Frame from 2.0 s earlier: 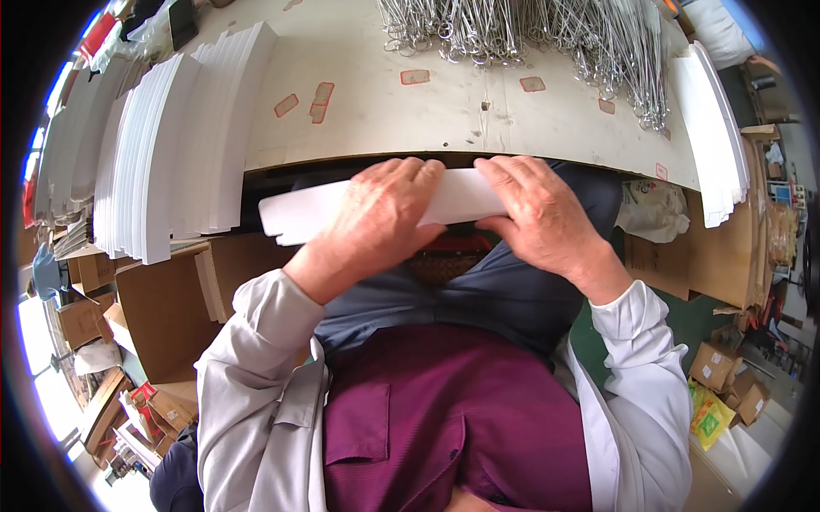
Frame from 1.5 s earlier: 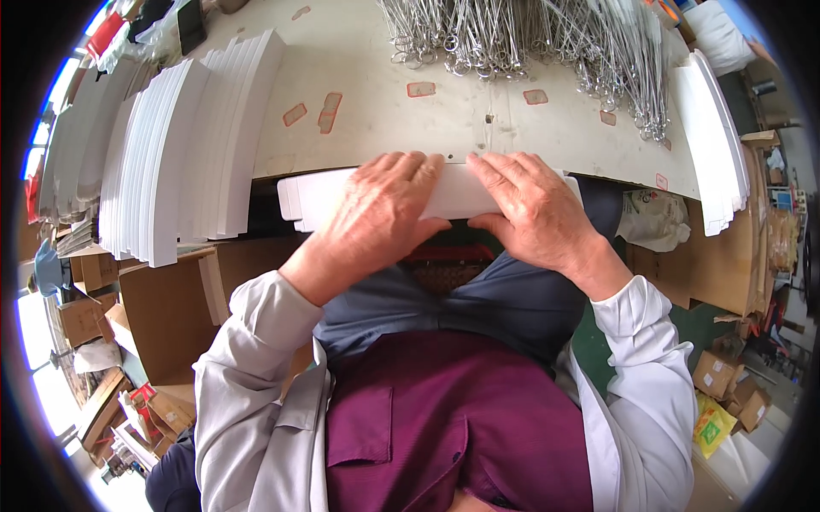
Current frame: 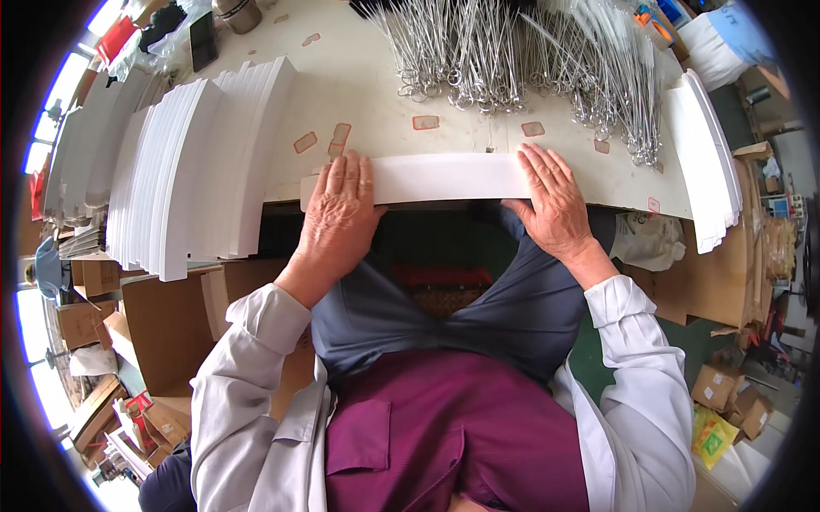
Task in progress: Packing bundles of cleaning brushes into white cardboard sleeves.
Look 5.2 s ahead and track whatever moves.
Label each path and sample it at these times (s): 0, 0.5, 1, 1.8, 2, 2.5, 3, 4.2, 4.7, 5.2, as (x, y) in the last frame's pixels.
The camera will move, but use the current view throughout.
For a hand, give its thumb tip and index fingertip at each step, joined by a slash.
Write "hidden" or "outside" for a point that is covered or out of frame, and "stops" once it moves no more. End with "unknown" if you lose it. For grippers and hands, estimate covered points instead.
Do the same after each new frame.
white cardboard sleeve: (433, 177) (407, 253) (398, 270) (392, 298) (396, 294) (408, 297) (416, 300) (412, 302) (405, 293) (356, 243)
left hand: (377, 206)/(363, 157) (431, 265)/(424, 222) (419, 282)/(404, 243) (428, 294)/(420, 239) (428, 291)/(421, 246) (435, 295)/(421, 261) (440, 297)/(418, 262) (428, 303)/(414, 268) (424, 293)/(409, 262) (383, 268)/(354, 238)
right hand: (509, 199)/(521, 153) (469, 240)/(461, 210) (464, 248)/(474, 216) (431, 276)/(432, 280) (431, 276)/(431, 272) (429, 282)/(431, 259) (433, 279)/(436, 276) (418, 298)/(421, 268) (416, 292)/(415, 261) (479, 183)/(480, 165)

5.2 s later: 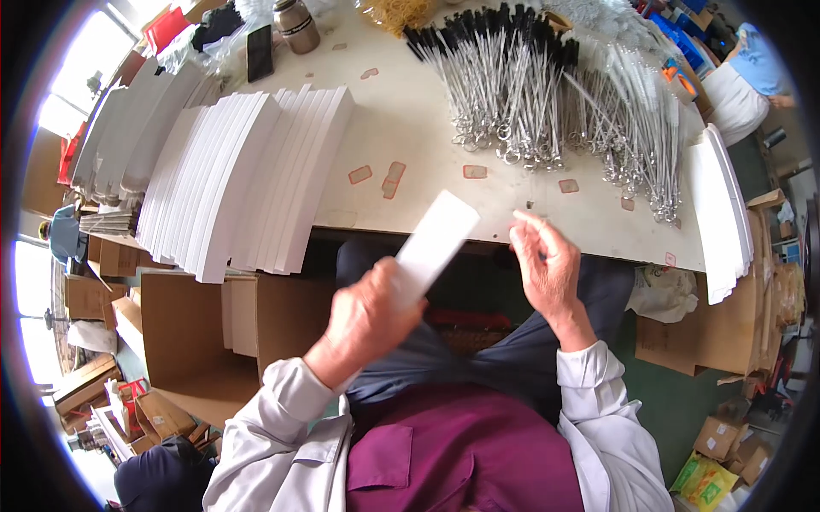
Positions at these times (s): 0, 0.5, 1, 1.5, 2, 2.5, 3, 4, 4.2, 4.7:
white cardboard sleeve: (397, 275) (359, 197) (366, 143) stops
bunch of black-bristled brushes: hidden hidden (456, 78) (460, 65) (494, 90) (549, 109) (673, 209) (668, 212) (672, 215) (652, 190)
bunch of white-bristled brushes: hidden hidden hidden hidden hidden hidden hidden (655, 131) (655, 127) (683, 93)
left hand: (417, 302)/(393, 270) (411, 151)/(380, 154) (484, 114)/(474, 114) (475, 83)/(471, 84) (482, 112)/(477, 109) (500, 231)/(510, 222) (578, 252)/(586, 240) (647, 170)/(644, 163) (650, 156)/(645, 150) (653, 23)/(650, 33)
right hand: (516, 230)/(517, 214) (552, 198)/(551, 196) (548, 201)/(548, 203) (548, 201)/(548, 200) (500, 67)/(460, 87) (546, 94)/(519, 91) (674, 202)/(658, 203) (668, 211)/(652, 213) (671, 212)/(655, 213) (657, 175)/(640, 174)

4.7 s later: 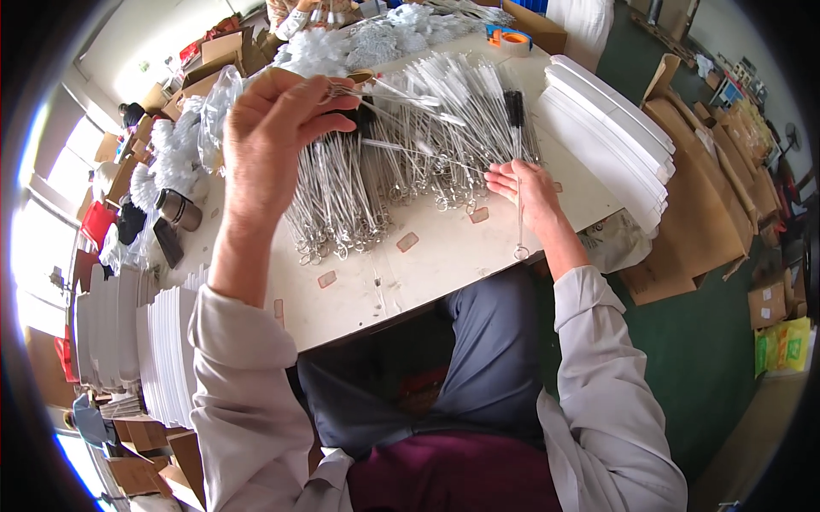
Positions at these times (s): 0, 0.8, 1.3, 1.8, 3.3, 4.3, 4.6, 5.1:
white cardboard sleeve: (248, 299) (248, 299) (248, 299) (248, 299) (247, 324) (301, 370) (320, 409) (340, 423)
bunch of black-bristled brushes: (519, 173) (388, 301) (379, 317) (388, 333) (380, 380) (410, 368) (402, 373) (404, 366)
bunch of white-bristled brushes: (400, 102) (341, 318) (371, 335) (384, 340) (380, 380) (410, 368) (402, 373) (409, 361)
left hand: (315, 81)/(321, 92) (239, 239)/(254, 246) (286, 286)/(277, 293) (325, 333)/(318, 324) (250, 316)/(265, 303) (368, 421)/(348, 389) (371, 409)/(365, 375) (378, 406)/(360, 388)
right hand: (514, 156)/(498, 167) (381, 285)/(375, 314) (394, 330)/(388, 346) (397, 342)/(391, 350) (406, 392)/(412, 403) (397, 363)/(412, 362) (396, 395)/(402, 380) (410, 319)/(443, 317)

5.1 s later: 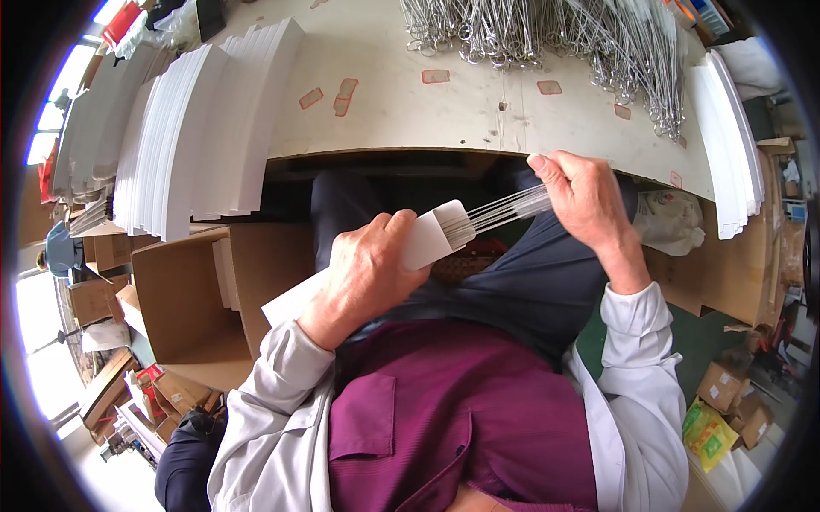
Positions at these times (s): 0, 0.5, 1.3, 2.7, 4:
white cardboard sleeve: (366, 262) (373, 254) (367, 266) (378, 268) (404, 264)
bunch of black-bristled brushes: (484, 218) (459, 224) (457, 235) hidden hidden
bunch of white-bristled brushes: (493, 215) (471, 219) (469, 233) hidden hidden
left hand: (422, 256)/(413, 224) (425, 247)/(413, 220) (418, 262)/(414, 224) (436, 264)/(418, 228) (446, 268)/(430, 228)
right hand: (525, 166)/(553, 184) (503, 181)/(487, 197) (483, 204)/(493, 206) (440, 254)/(445, 218) (450, 247)/(446, 236)

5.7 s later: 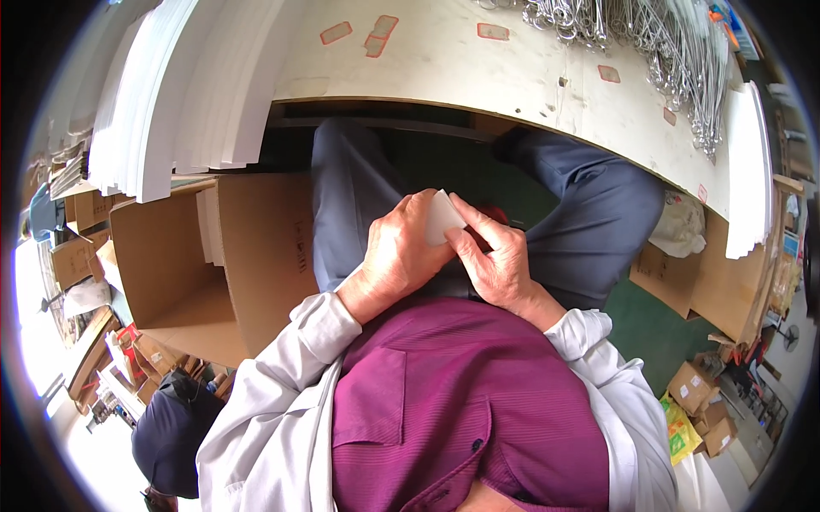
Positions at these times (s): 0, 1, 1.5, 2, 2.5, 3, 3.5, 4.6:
white cardboard sleeve: (430, 230) (376, 235) (183, 63) (218, 45) hidden hidden hidden hidden
white cardboard sleeve: hidden hidden hidden hidden (732, 164) (733, 161) (729, 166) (498, 143)
left hand: (451, 233)/(433, 192) (380, 244)/(374, 220) (202, 57)/(187, 48) (348, 120)/(331, 76) (418, 51)/(413, 33) (411, 51)/(410, 34) (414, 51)/(411, 35) (538, 183)/(579, 125)
right hand: (447, 233)/(452, 195) (491, 159)/(485, 132) (527, 105)/(523, 103) (575, 117)/(570, 116) (721, 224)/(740, 215) (716, 223)/(735, 218) (707, 225)/(731, 223) (588, 200)/(599, 142)

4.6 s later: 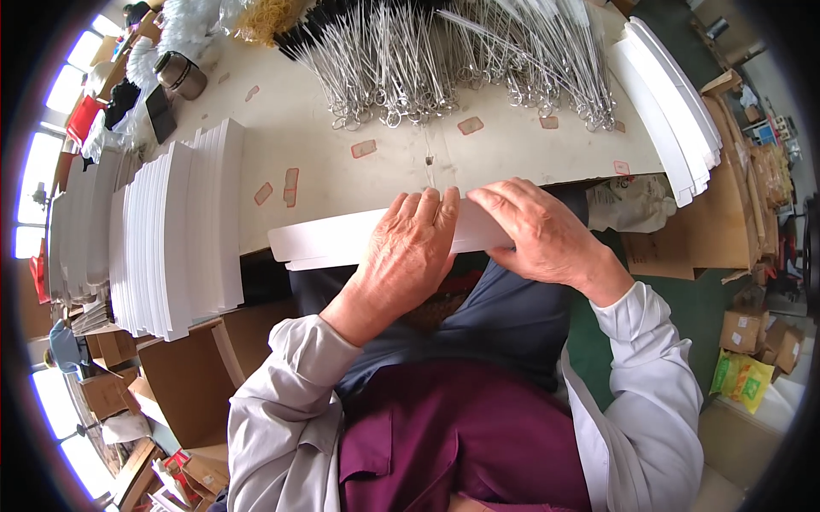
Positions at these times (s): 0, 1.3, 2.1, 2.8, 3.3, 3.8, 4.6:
white cardboard sleeve: (404, 233) (363, 247) (363, 221) (359, 225) (404, 170) (409, 193) (405, 224)
left hand: (447, 250)/(452, 190) (417, 254)/(425, 202) (421, 232)/(422, 186) (402, 235)/(396, 188) (399, 196)/(386, 153) (420, 227)/(395, 172) (354, 262)/(336, 222)
right hand: (498, 242)/(478, 192) (476, 226)/(472, 222) (435, 232)/(434, 176) (439, 218)/(430, 177) (471, 182)/(454, 141) (462, 214)/(458, 157) (486, 204)/(474, 174)

